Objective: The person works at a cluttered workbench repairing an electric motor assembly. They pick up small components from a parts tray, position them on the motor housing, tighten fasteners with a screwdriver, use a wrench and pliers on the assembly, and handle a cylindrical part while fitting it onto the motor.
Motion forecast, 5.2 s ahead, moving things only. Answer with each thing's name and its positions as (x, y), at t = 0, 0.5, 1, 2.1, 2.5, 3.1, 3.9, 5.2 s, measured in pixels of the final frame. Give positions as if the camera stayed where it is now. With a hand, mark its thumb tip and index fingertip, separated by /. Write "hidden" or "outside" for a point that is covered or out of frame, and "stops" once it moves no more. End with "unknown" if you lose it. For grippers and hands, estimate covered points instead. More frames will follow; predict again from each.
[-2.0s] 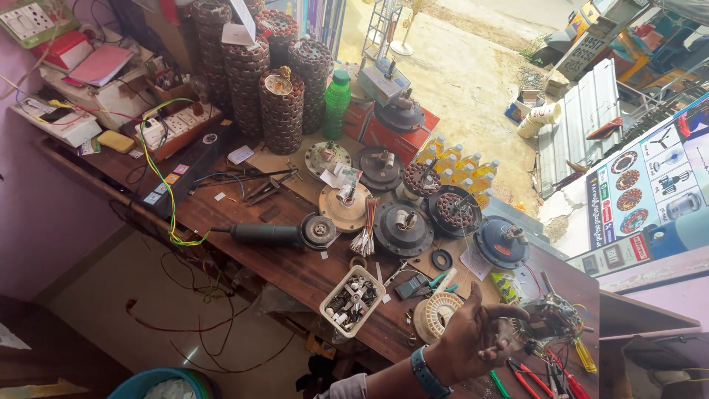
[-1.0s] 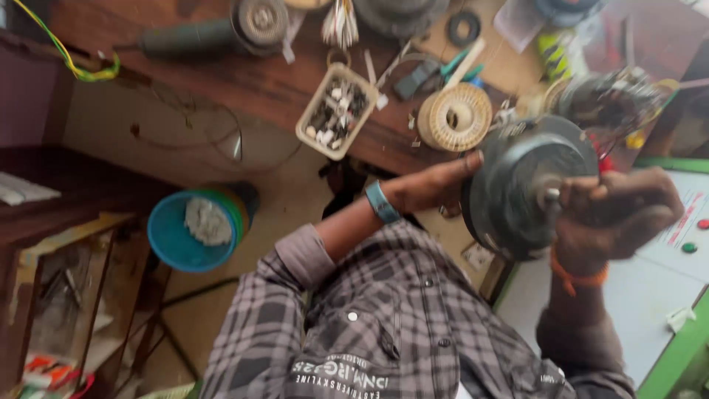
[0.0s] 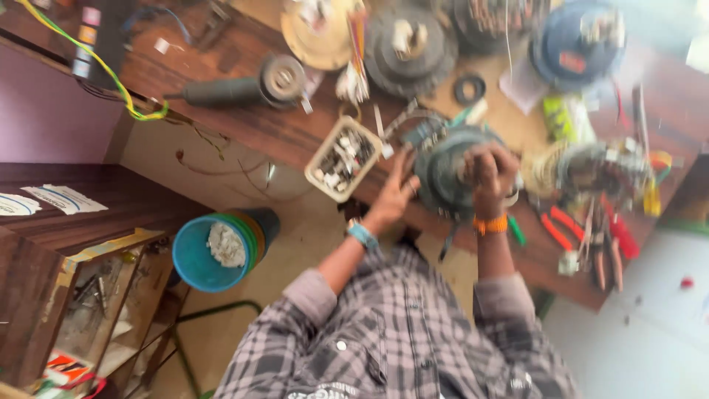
thin black hacksaw blade: (448, 242) (448, 242) (448, 242) (450, 223) (477, 224) hidden hidden (484, 246)
left hand: (421, 180)/(409, 143) (443, 179)/(451, 156) (464, 172)/(469, 162) (447, 171)/(450, 157) (430, 159)/(426, 151) (430, 154)/(428, 148) (433, 169)/(440, 145) (442, 152)/(435, 152)
right hand: (493, 148)/(481, 154) (563, 195)/(552, 192) (516, 248)/(507, 242) (432, 235)/(460, 211) (458, 239)/(469, 221) (475, 202)/(483, 188) (473, 137)/(472, 140) (477, 143)/(488, 147)

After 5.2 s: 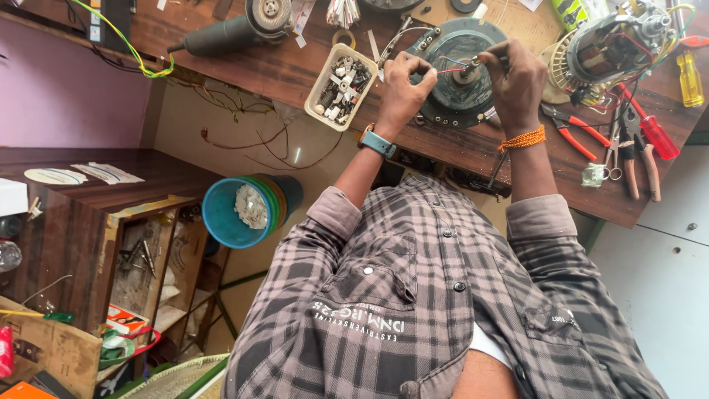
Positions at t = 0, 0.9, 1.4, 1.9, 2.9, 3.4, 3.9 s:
white plastic ring clip with terminal block: (516, 87) (516, 87) (516, 87) (476, 108) (407, 146) (385, 144) (399, 160)
left hand: (440, 65)/(434, 68) (435, 71)/(445, 61) (373, 44)/(374, 40) (386, 123)/(385, 112) (408, 134)/(408, 121) (381, 143)/(379, 133) (405, 169)/(396, 148)
right hand: (477, 49)/(491, 53) (540, 85)/(531, 92) (517, 95)/(523, 88) (519, 80)/(516, 75) (494, 105)/(492, 100) (488, 103)/(479, 99) (479, 112)/(478, 108)

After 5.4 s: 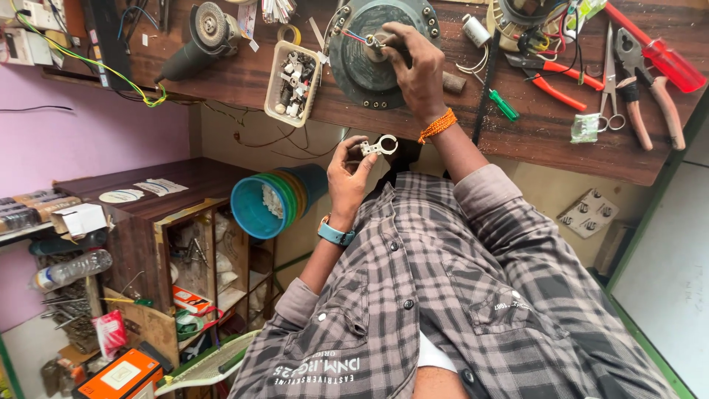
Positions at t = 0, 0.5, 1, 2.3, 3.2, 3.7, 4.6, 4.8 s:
white plastic ring clip with terminal block: (379, 146) (376, 136) (396, 119) (405, 86) (415, 93) (474, 91) (418, 85) (398, 80)
left hand: (375, 154)/(365, 138) (366, 146)/(355, 130) (374, 134)/(365, 116) (382, 102)/(373, 80) (380, 107)/(379, 86) (403, 53)/(389, 29) (375, 37)/(375, 27) (383, 55)/(381, 34)
right hand: (384, 48)/(386, 27) (397, 32)/(403, 24) (406, 25)/(406, 30) (416, 43)/(417, 30) (387, 111)/(384, 76) (441, 96)/(450, 79) (411, 86)/(416, 68) (399, 90)/(403, 72)

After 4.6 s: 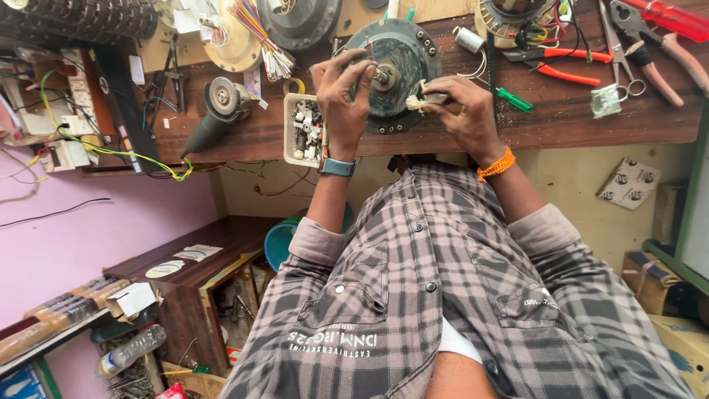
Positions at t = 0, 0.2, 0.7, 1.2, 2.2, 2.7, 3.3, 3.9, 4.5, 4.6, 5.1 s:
white plastic ring clip with terminal block: (422, 101) (403, 102) (450, 121) (473, 114) (473, 109) (473, 108) (470, 106) (452, 104) (392, 79) (391, 78) (399, 75)
left hand: (376, 70)/(374, 60) (387, 83)/(381, 65) (364, 71)/(362, 50) (386, 74)/(379, 59) (393, 74)/(394, 52) (391, 82)/(389, 55) (386, 70)/(383, 52) (358, 47)/(358, 45) (386, 100)/(372, 61) (389, 99)/(375, 59) (397, 90)/(394, 50)
right hand: (419, 104)/(420, 87) (408, 110)/(409, 93) (446, 121)/(450, 106) (472, 122)/(481, 108) (468, 116)/(479, 102) (468, 114)/(479, 101) (467, 113)/(476, 100) (444, 106)/(450, 91) (392, 84)/(399, 65) (392, 81)/(402, 67) (397, 81)/(407, 59)

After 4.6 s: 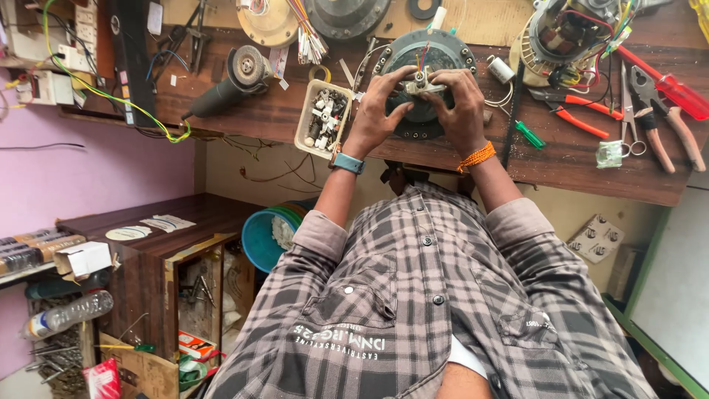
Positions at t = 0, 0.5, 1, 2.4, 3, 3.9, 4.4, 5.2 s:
white plastic ring clip with terminal block: (421, 88) (428, 86) (431, 79) (434, 81) (434, 86) (435, 91) (432, 91) (430, 91)
left hand: (413, 107)/(411, 65) (422, 100)/(431, 61) (438, 95)/(421, 65) (435, 99)/(425, 63) (426, 99)/(424, 67) (437, 98)/(428, 68) (426, 91)/(423, 73) (421, 103)/(413, 83)
right hand: (421, 91)/(435, 80) (425, 91)/(440, 73) (431, 83)/(454, 75) (434, 88)/(441, 85) (430, 93)/(452, 71) (439, 92)/(447, 80) (431, 96)/(440, 83) (428, 101)/(435, 85)

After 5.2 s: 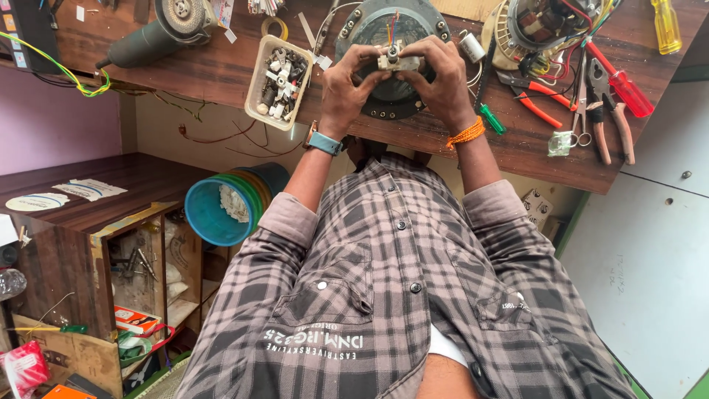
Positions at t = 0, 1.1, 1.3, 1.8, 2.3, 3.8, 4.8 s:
white plastic ring clip with terminal block: (398, 63) (399, 64) (400, 62) (401, 54) (399, 49) (400, 50) (388, 49)
green-handled screwdriver: (491, 116) (491, 116) (491, 116) (491, 116) (491, 116) (491, 116) (498, 98)
left hand: (388, 75)/(380, 52) (391, 77)/(392, 38) (389, 73)/(394, 40) (403, 71)/(387, 31) (404, 71)/(392, 35) (407, 74)/(395, 37) (393, 57)/(384, 28)
right hand: (395, 74)/(404, 57) (398, 66)/(406, 54) (398, 63)/(409, 51) (403, 57)/(427, 41) (405, 54)/(410, 51) (470, 72)/(463, 79) (498, 94)/(523, 81)

